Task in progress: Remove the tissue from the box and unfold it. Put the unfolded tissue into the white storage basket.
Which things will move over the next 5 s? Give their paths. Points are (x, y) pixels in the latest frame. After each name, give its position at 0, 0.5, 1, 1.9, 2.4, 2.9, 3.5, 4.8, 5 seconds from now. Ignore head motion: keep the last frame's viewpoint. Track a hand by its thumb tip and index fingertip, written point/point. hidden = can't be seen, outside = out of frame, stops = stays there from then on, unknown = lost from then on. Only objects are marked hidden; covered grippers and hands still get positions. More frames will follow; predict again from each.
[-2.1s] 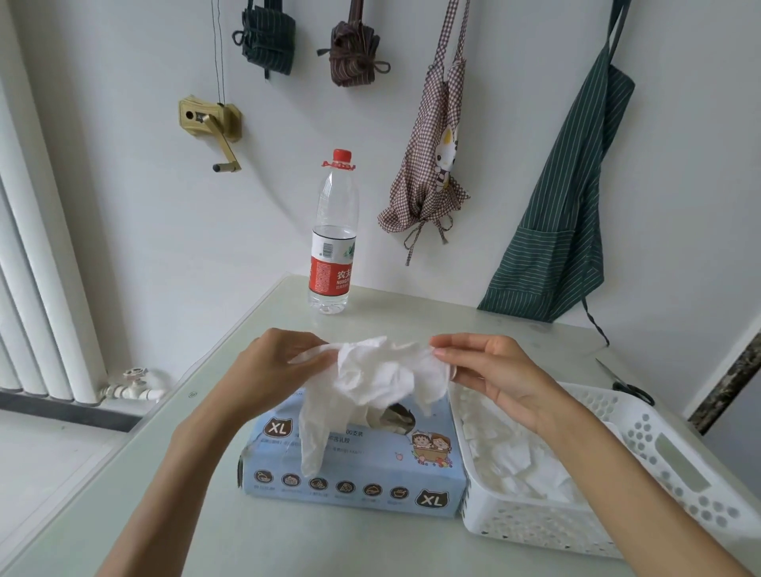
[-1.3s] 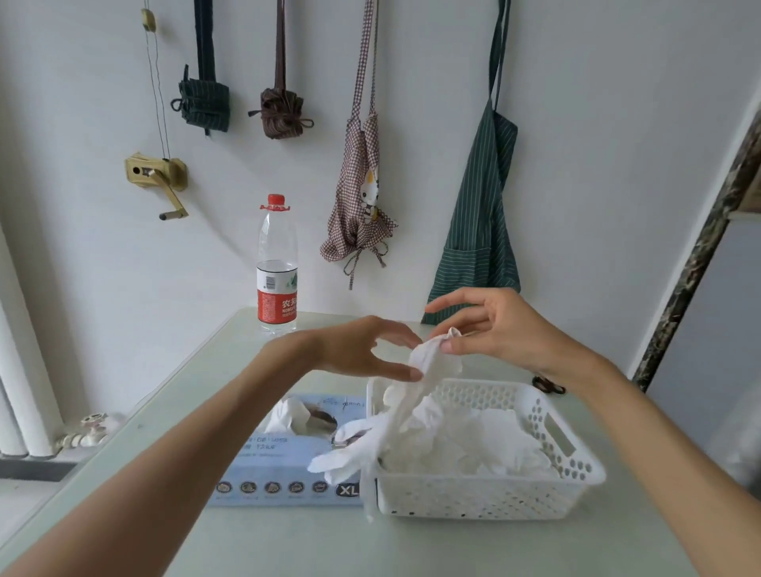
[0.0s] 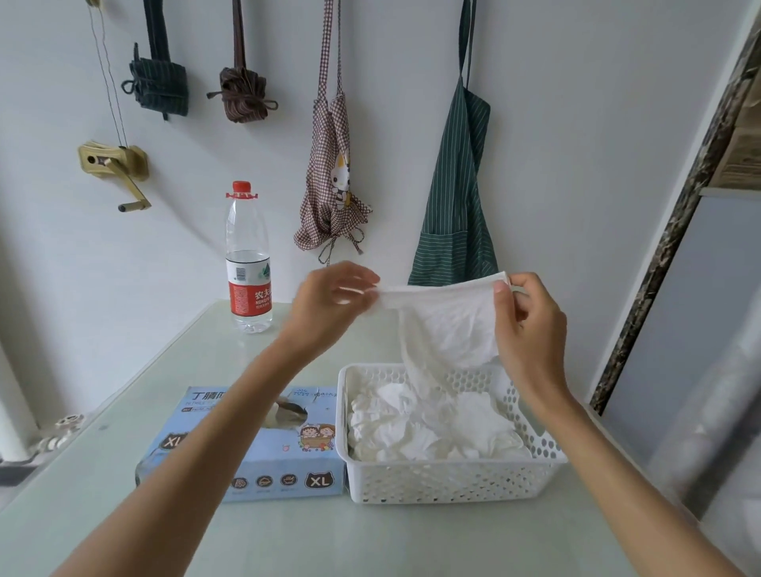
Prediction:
white disposable glove: (446, 324) (440, 401) (437, 409) (440, 421) (442, 421) (426, 421) stops
white disposable glove: (248, 406) (248, 406) (248, 406) (248, 406) (248, 406) (248, 406) (248, 406) (267, 393) (268, 391)
left hand: (375, 294)/(378, 284) (402, 361)/(410, 364) (422, 389)/(425, 369) (412, 455)/(413, 392) (400, 452)/(409, 380) (371, 412)/(385, 376) (224, 394)/(230, 375) (231, 410)/(230, 387) (246, 383)/(241, 362)
right hand: (503, 279)/(496, 294) (484, 374)/(482, 379) (474, 390)/(456, 372) (491, 425)/(464, 399) (500, 448)/(475, 407) (465, 418)/(453, 404) (318, 405)/(315, 405) (291, 363)/(291, 367) (289, 361)/(288, 363)

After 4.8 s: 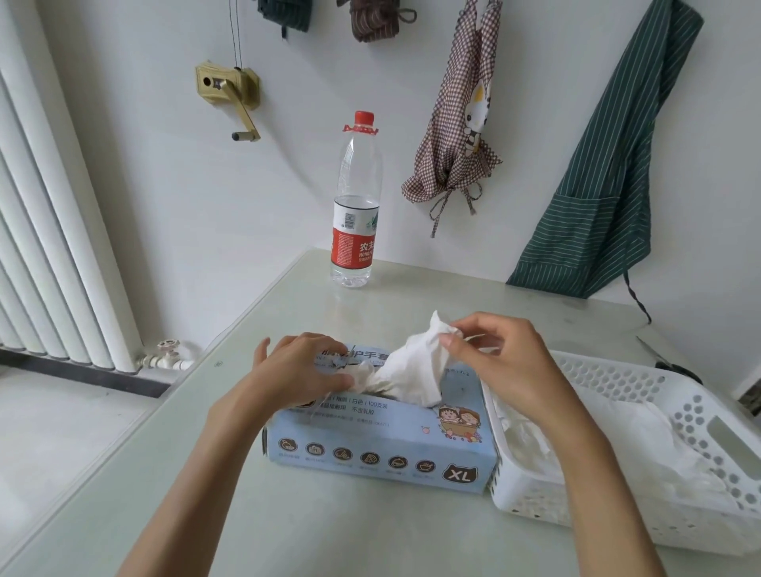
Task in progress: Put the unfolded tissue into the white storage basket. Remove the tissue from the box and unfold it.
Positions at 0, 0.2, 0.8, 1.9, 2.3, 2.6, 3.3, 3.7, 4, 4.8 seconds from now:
white disposable glove: (414, 363) (416, 362) (381, 365) (426, 314) (484, 271) (567, 281) (708, 343) (705, 320) (723, 312) (613, 421)
left hand: (356, 372)/(349, 344) (388, 347)/(369, 320) (367, 340)/(357, 342) (374, 308)/(378, 304) (422, 243)/(427, 245) (470, 249)/(479, 266) (638, 327)/(639, 319) (586, 288)/(586, 296) (559, 248)/(574, 238) (566, 361)/(568, 354)
right hand: (442, 331)/(440, 336) (440, 329)/(437, 331) (406, 368)/(414, 367) (467, 267)/(462, 270) (557, 232)/(551, 225) (628, 234)/(609, 234) (697, 248)/(696, 275) outside outside (665, 378)/(667, 355)

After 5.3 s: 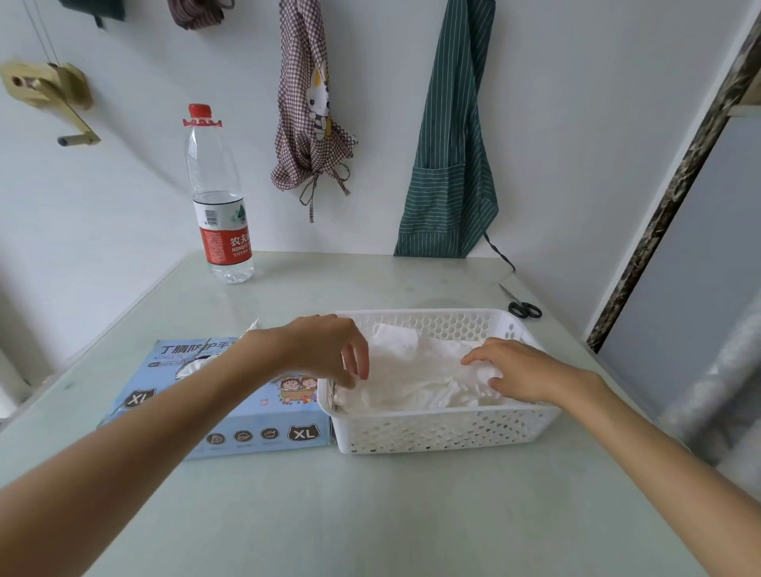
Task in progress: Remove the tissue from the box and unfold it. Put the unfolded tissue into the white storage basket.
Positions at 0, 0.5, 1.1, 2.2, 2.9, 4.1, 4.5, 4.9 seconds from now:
white disposable glove: (416, 369) (401, 368) (400, 370) (389, 362) stops
white disposable glove: (196, 366) (196, 366) (196, 366) (223, 345) (249, 351) (242, 337) (242, 313) (252, 288)
left hand: (354, 387)/(369, 380) (372, 388)/(399, 335) (353, 406)/(336, 359) (210, 335)/(230, 296) (228, 350)/(227, 334) (233, 342)/(231, 338) (204, 295)/(216, 320) (197, 279)/(209, 269)
right hand: (493, 377)/(458, 357) (433, 401)/(434, 384) (460, 403)/(458, 362) (260, 322)/(259, 329) (277, 318)/(271, 319) (295, 319)/(294, 325) (318, 267)/(309, 276) (343, 243)/(336, 241)

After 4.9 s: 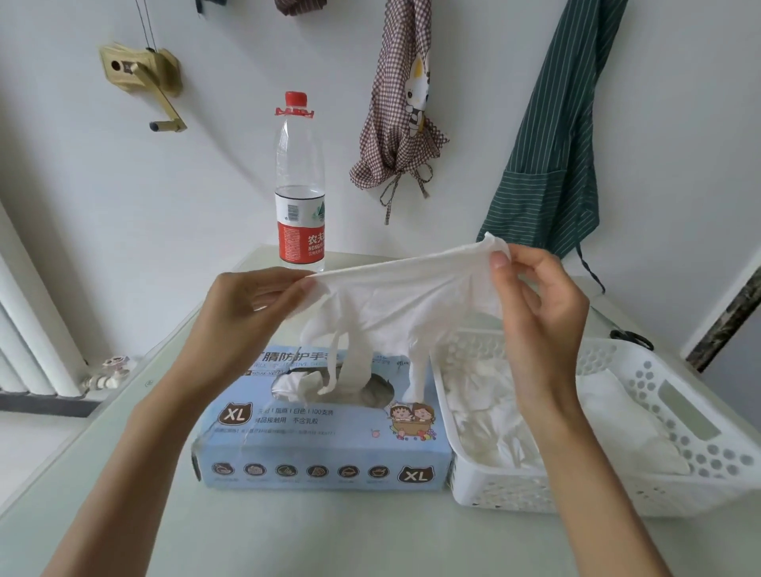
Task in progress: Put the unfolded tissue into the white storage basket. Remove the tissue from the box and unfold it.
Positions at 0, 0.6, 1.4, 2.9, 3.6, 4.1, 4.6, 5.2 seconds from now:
white disposable glove: (398, 303) (513, 299) (563, 396) (586, 419) stops
white disposable glove: hidden hidden (309, 386) hidden (299, 389) (325, 370) (321, 364) (377, 366)
left hand: (314, 284)/(328, 273) (390, 271)/(418, 263) (483, 321)/(501, 322) (467, 389)/(461, 316) (285, 406)/(286, 346) (308, 388)/(308, 328) (330, 335)/(333, 332) (341, 365)/(337, 282)
right hand: (496, 255)/(491, 252) (644, 234)/(639, 228) (635, 350)/(630, 342) (600, 424)/(591, 419) (313, 377)/(317, 373) (365, 350)/(363, 346) (347, 343)/(343, 333) (408, 301)/(388, 304)

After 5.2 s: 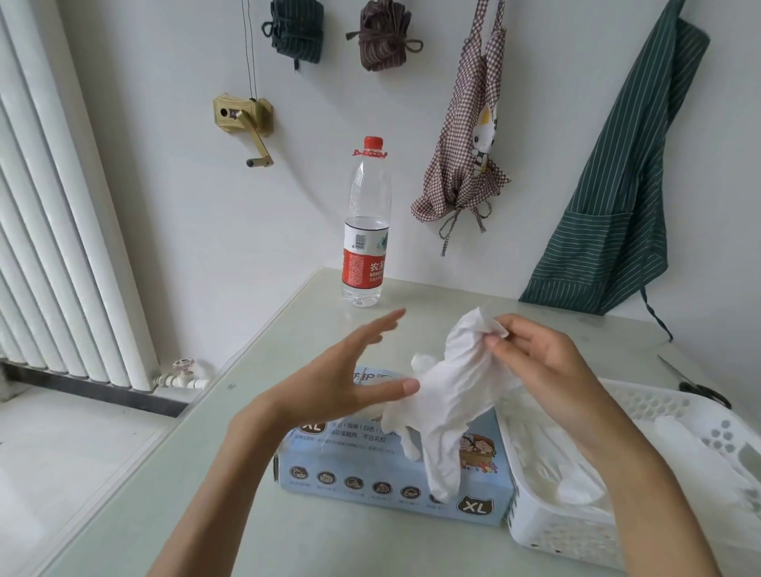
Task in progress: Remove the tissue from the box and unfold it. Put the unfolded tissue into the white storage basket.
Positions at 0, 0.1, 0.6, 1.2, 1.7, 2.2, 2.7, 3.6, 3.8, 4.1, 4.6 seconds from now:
white disposable glove: (449, 393) (450, 394) (481, 378) (618, 328) (731, 339) (745, 339) (669, 397) (623, 451) (602, 448) (611, 454) (595, 459)
left hand: (416, 389)/(411, 311) (416, 383)/(422, 338) (449, 367)/(441, 367) (517, 291)/(518, 289) (579, 327)/(580, 332) (597, 319)/(589, 328) (567, 311)/(564, 304) (637, 467)/(596, 396) (608, 504)/(551, 405) (584, 501)/(548, 406) (572, 424)/(529, 366)
right hand: (481, 335)/(462, 336) (483, 334)/(464, 330) (535, 338)/(524, 320) (707, 281)/(682, 304) outside outside outside/(747, 385) (646, 437)/(621, 395) (630, 487)/(622, 415) (656, 512)/(646, 426) (658, 458)/(640, 406)

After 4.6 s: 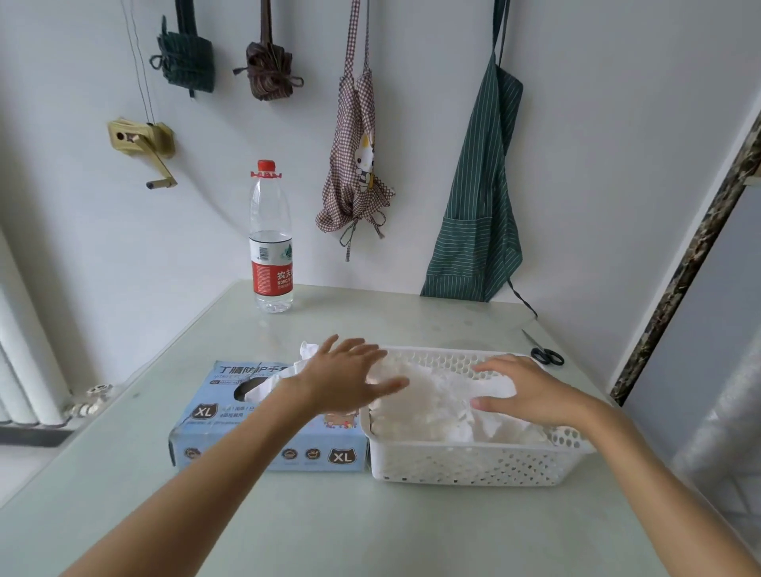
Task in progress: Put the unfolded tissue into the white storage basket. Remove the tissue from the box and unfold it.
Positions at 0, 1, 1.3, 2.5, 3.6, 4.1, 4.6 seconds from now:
white disposable glove: (282, 377) (297, 362) (297, 349) (407, 364) (465, 345) (463, 393) (444, 399)
left hand: (405, 381)/(388, 345) (280, 342)/(298, 339) (295, 324)/(293, 349) (399, 337)/(399, 335) (390, 309)/(399, 315) (436, 360)/(428, 350) (406, 389)/(405, 371)
right hand: (468, 399)/(466, 365) (313, 327)/(304, 324) (305, 337)/(311, 328) (455, 344)/(449, 349) (519, 310)/(509, 310) (513, 362)/(510, 344) (507, 402)/(476, 379)

